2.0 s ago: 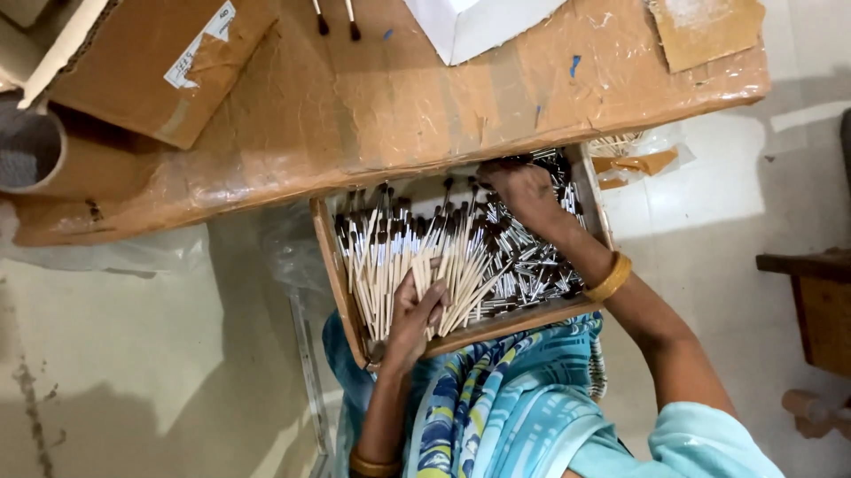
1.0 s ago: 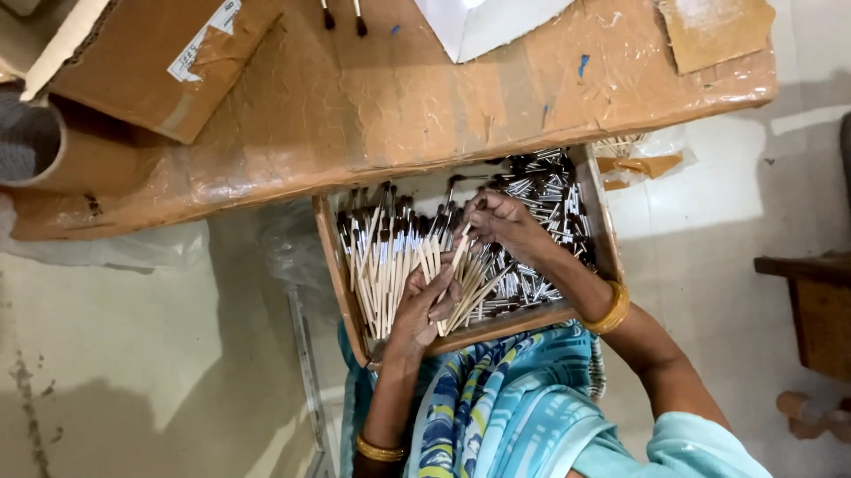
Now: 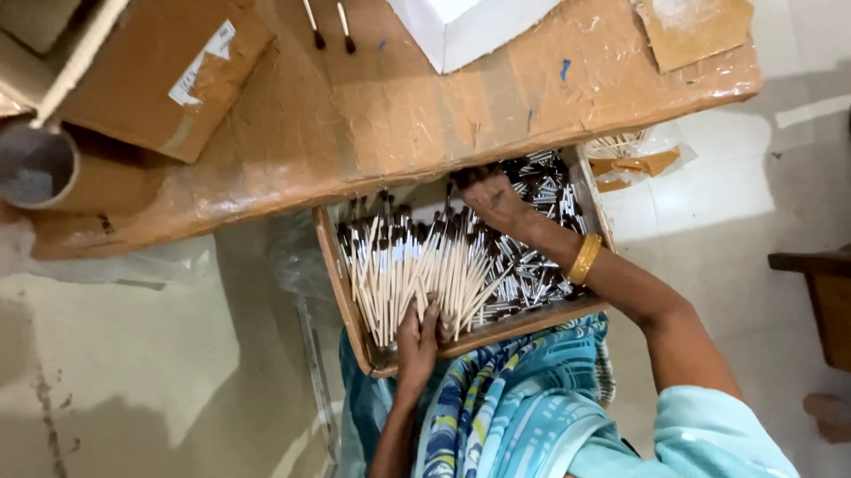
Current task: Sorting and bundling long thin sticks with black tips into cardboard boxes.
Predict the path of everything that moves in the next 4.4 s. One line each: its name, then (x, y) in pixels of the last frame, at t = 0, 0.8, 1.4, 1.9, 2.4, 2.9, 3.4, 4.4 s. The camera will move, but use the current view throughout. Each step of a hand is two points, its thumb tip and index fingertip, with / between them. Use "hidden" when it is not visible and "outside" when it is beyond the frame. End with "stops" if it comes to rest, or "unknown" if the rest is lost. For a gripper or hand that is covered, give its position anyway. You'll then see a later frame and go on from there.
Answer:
left hand: (433, 307)/(436, 293) (456, 290)/(462, 288) (430, 314)/(441, 310) (441, 290)/(441, 273) (451, 279)/(460, 262) (463, 278)/(466, 262) (432, 309)/(426, 290) (467, 295)/(476, 285)
right hand: (473, 197)/(470, 186) (472, 248)/(476, 248) (499, 178)/(496, 171) (480, 194)/(473, 194) (498, 199)/(495, 191) (481, 232)/(479, 236) (478, 190)/(476, 183) (501, 237)/(500, 240)

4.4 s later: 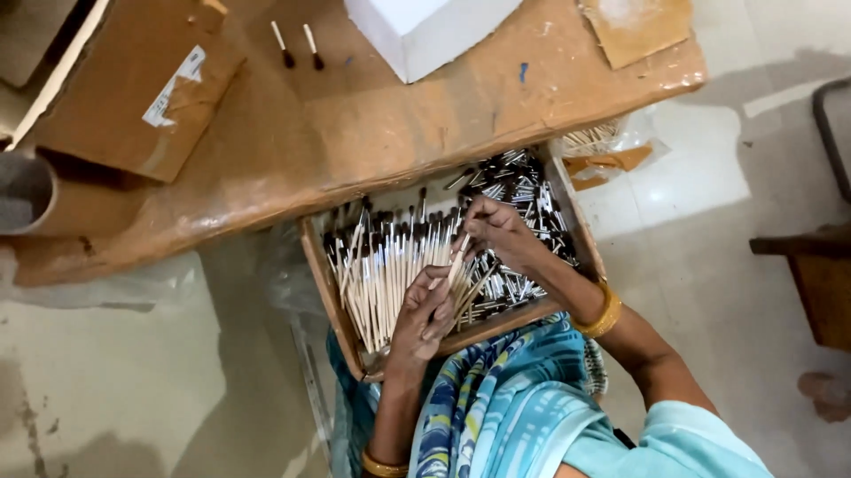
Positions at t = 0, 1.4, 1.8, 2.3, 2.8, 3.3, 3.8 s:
large bundle of black-tipped brushes: (388, 272) (388, 272) (388, 272) (388, 272) (388, 272) (390, 248) (404, 265)
left hand: (443, 283)/(451, 273) (461, 265)/(466, 252) (455, 289)/(461, 271) (440, 263)/(446, 264) (359, 274)/(362, 289) (407, 246)/(338, 229) (424, 277)/(418, 249)
right hand: (472, 224)/(471, 227) (523, 269)/(485, 238) (487, 286)/(484, 273) (503, 267)/(466, 255) (460, 294)/(442, 265) (424, 247)/(444, 220) (415, 269)/(442, 233)

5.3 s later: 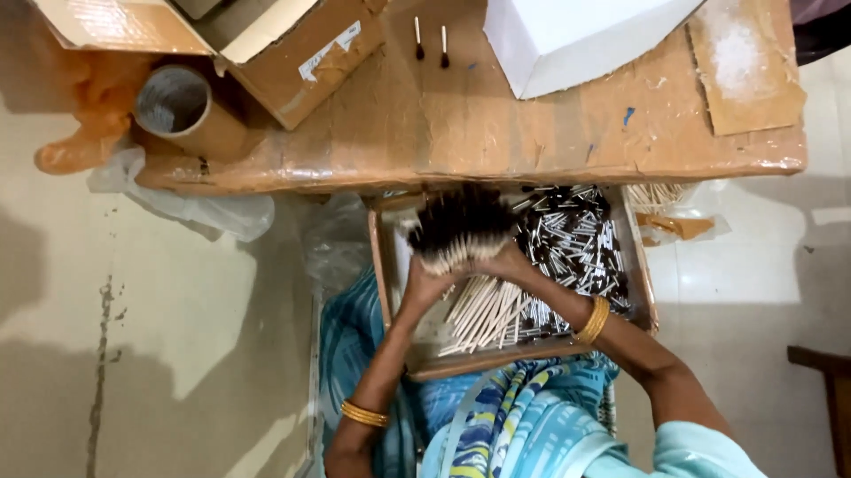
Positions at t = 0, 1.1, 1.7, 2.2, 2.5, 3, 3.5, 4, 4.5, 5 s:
large bundle of black-tipped brushes: (461, 242) (456, 183) (489, 71) (521, 39) outside outside outside outside outside outside
left hand: (467, 267)/(457, 244) (475, 235)/(469, 201) (472, 129)/(467, 99) (494, 101)/(481, 44) outside outside outside (323, 14)/(317, 13) (333, 29)/(334, 20) outside
right hand: (462, 266)/(469, 238) (469, 227)/(469, 164) (504, 102)/(489, 62) (477, 91)/(487, 43) unknown

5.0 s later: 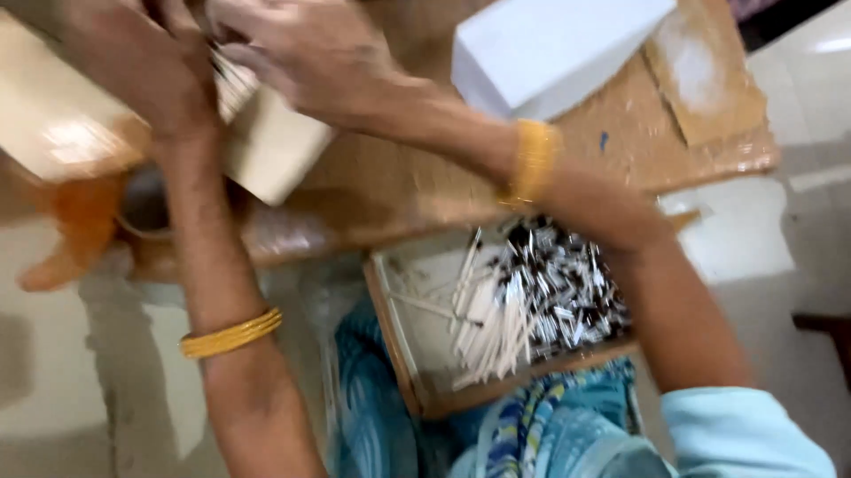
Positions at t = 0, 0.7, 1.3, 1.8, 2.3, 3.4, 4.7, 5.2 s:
small bundle of black-tipped brushes: (492, 332) (494, 322) (504, 327) (475, 318) (456, 312) (509, 333) outside (246, 59)
left hand: outside (432, 332)/(430, 315) (491, 332)/(470, 297) (500, 330)/(466, 277) (454, 320)/(451, 303) (535, 338)/(533, 312) (361, 189)/(331, 80) (367, 199)/(341, 108)
right hand: (230, 57)/(233, 33) (499, 289)/(476, 271) (507, 308)/(495, 295) (534, 327)/(517, 332) (522, 339)/(519, 336) (498, 265)/(484, 264) (476, 56)/(476, 37) (234, 85)/(251, 32)

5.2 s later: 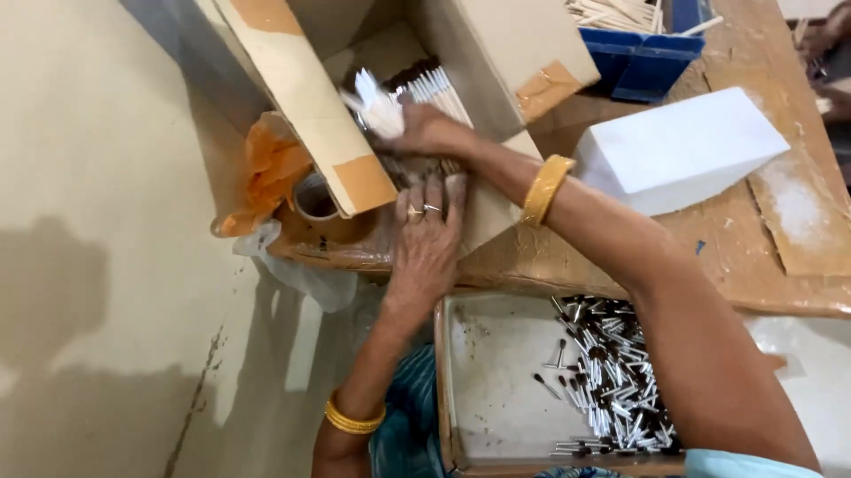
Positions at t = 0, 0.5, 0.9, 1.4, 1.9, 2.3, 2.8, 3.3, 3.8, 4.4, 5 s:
bundle of plain wooden sticks: hidden outside outside (613, 11) outside (722, 20) (658, 243) (668, 337) outside (546, 383) (535, 381)
left hand: (449, 245)/(456, 172) (463, 240)/(458, 225) (470, 258)/(471, 234) (476, 252)/(474, 230) (476, 258)/(475, 232) (485, 246)/(483, 221) (588, 262)/(551, 186) (607, 355)/(580, 282) outside (538, 404)/(536, 372) (530, 400)/(526, 375)
right hand: (379, 137)/(400, 104) outside (610, 59)/(602, 31) (606, 56)/(604, 41) (625, 5)/(627, 1) (672, 64)/(710, 39) (560, 228)/(590, 173) (572, 318)/(580, 249) (595, 444)/(564, 433) (560, 396)/(558, 371) (557, 421)/(545, 412)

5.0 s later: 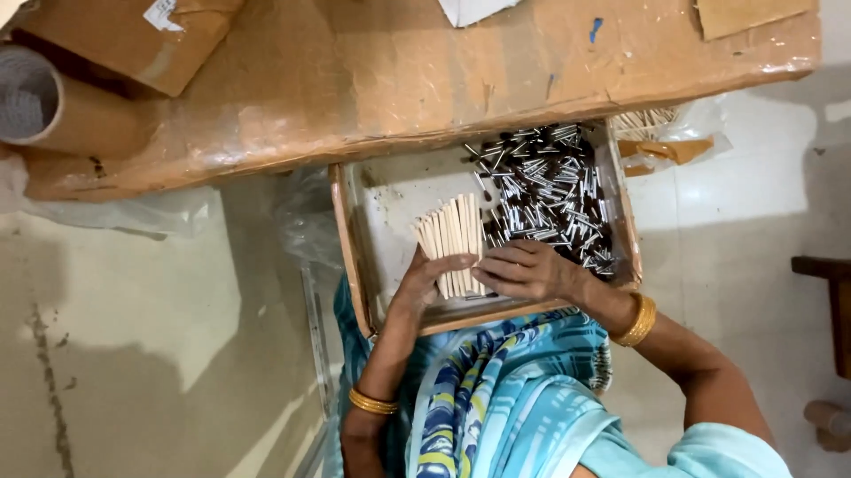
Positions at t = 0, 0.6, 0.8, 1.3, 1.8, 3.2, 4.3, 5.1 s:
bundle of plain wooden sticks: (452, 246) (456, 245) (456, 245) (456, 245) (456, 249) (452, 249) (453, 267) (453, 251)
small bunch of plain wooden sticks: hidden (511, 229) (500, 230) (508, 233) (502, 236) (512, 290) (509, 300) (504, 281)
left hand: (466, 260)/(463, 235) (477, 260)/(470, 227) (480, 260)/(474, 225) (480, 258)/(475, 225) (479, 260)/(474, 226) (473, 260)/(465, 231) (472, 271)/(472, 251) (479, 256)/(471, 234)
right hand: (492, 275)/(476, 271) (490, 244)/(487, 235) (493, 236)/(490, 238) (486, 241)/(481, 233) (488, 239)/(481, 238) (494, 286)/(484, 275) (498, 293)/(478, 283) (496, 280)/(480, 272)

